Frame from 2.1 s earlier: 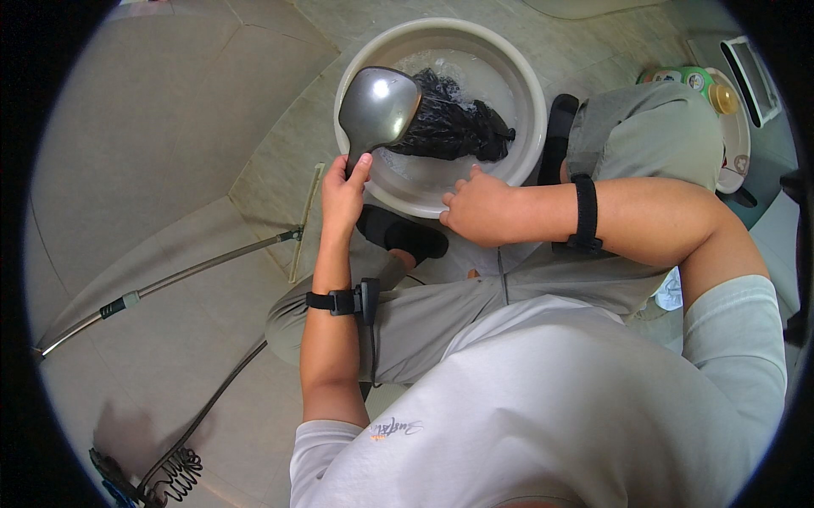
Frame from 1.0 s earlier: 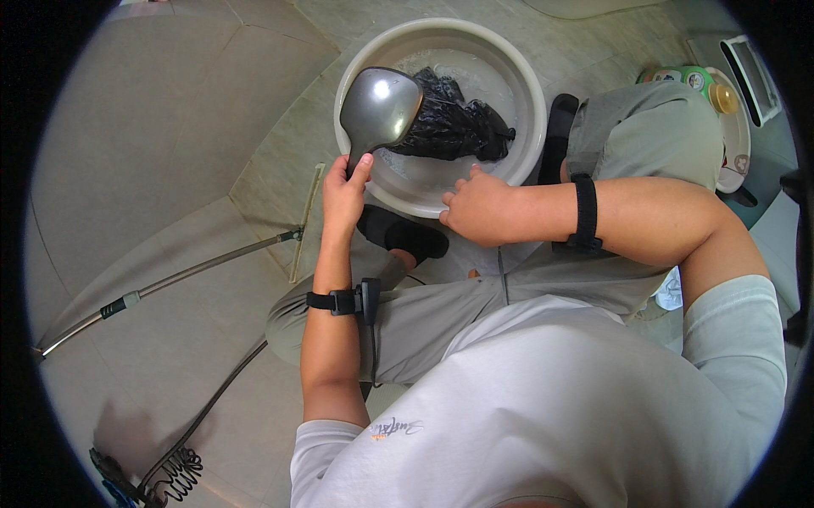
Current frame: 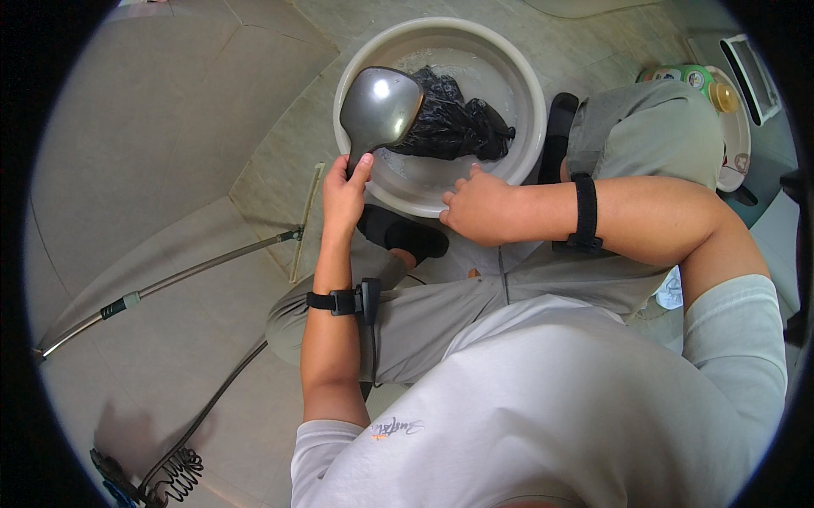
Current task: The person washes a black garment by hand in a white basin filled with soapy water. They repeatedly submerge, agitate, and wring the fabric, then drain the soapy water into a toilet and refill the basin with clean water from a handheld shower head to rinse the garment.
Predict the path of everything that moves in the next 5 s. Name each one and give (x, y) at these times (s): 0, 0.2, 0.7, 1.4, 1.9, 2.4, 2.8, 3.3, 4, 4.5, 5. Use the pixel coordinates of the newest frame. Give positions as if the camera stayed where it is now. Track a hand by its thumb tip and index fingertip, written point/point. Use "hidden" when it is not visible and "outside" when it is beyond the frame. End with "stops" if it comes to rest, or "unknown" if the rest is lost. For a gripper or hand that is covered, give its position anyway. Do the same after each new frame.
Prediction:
gray handheld shower head: (380, 112) (381, 112) (380, 112) (382, 112) (382, 111) (381, 111) (383, 110) (383, 112) (384, 112) (385, 111) (409, 119)
left hand: (368, 155)/(367, 163) (368, 155)/(368, 163) (368, 155)/(368, 163) (369, 155)/(369, 164) (368, 154)/(369, 164) (368, 154)/(368, 163) (369, 154)/(369, 163) (369, 155)/(369, 165) (369, 155)/(369, 165) (369, 156)/(369, 164) (387, 164)/(381, 164)

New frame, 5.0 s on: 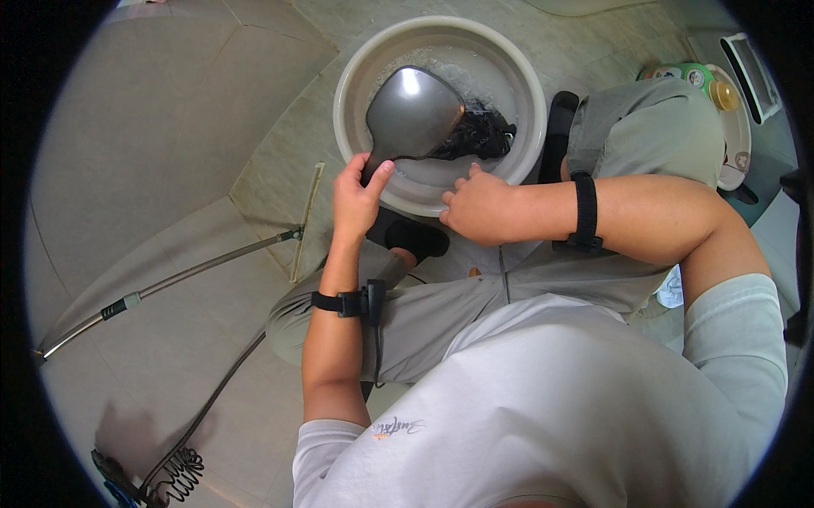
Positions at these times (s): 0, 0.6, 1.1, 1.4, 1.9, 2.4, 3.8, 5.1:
gray handheld shower head: (411, 118) (422, 125) (428, 129) (434, 136) (417, 144) (359, 114) (344, 116) (352, 115)
left hand: (389, 163)/(383, 164) (396, 167)/(388, 170) (402, 171)/(391, 172) (408, 175)/(391, 172) (391, 176)/(370, 168) (353, 151)/(350, 164) (346, 152)/(340, 168) (353, 152)/(346, 166)

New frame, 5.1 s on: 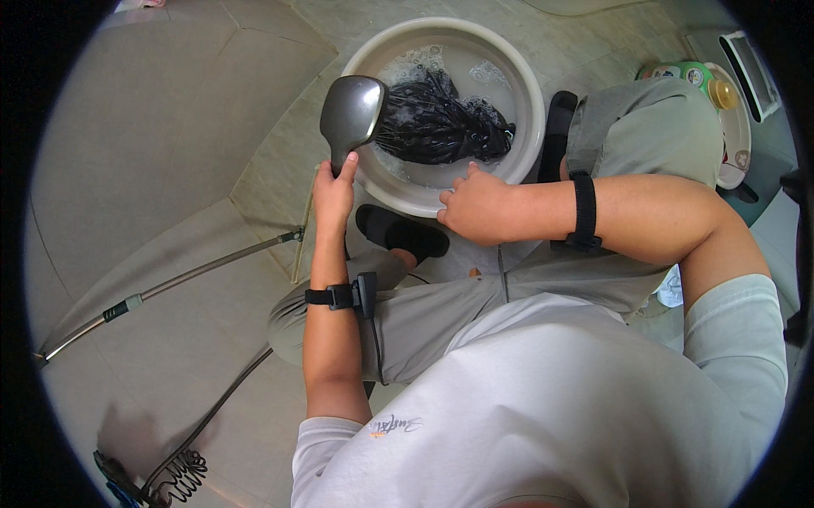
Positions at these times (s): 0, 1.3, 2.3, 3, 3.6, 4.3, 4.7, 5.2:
gray handheld shower head: (351, 117) (369, 117) (372, 117) (427, 137) (436, 141) stops
left hand: (352, 154)/(346, 168) (364, 155)/(361, 171) (372, 158)/(359, 164) (408, 171)/(389, 153) (415, 171)/(400, 151) (409, 171)/(395, 147) (419, 211)/(411, 184) (433, 208)/(431, 194)

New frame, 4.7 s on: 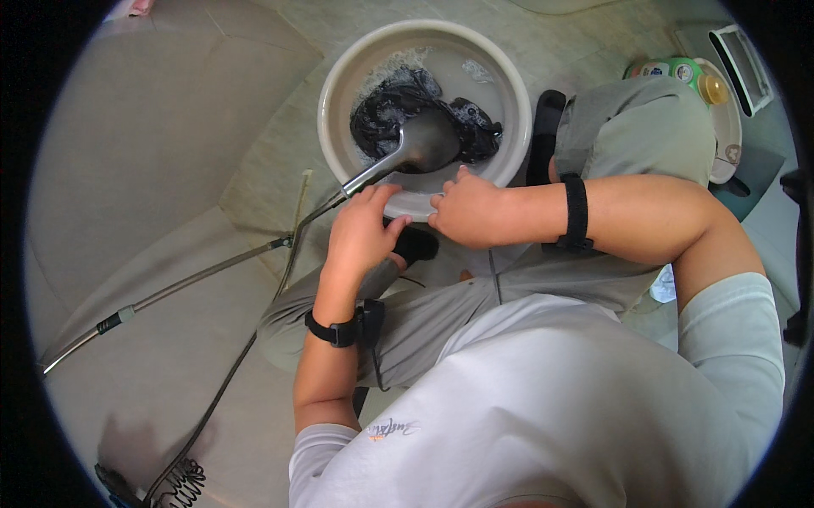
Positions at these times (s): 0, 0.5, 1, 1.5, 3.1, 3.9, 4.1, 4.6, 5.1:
left hand: (406, 216)/(397, 189) (419, 212)/(418, 198) (411, 230)/(420, 214) (424, 224)/(417, 211) unknown
right hand: (464, 230)/(450, 218) (461, 228)/(446, 214) (457, 224)/(422, 195) stops

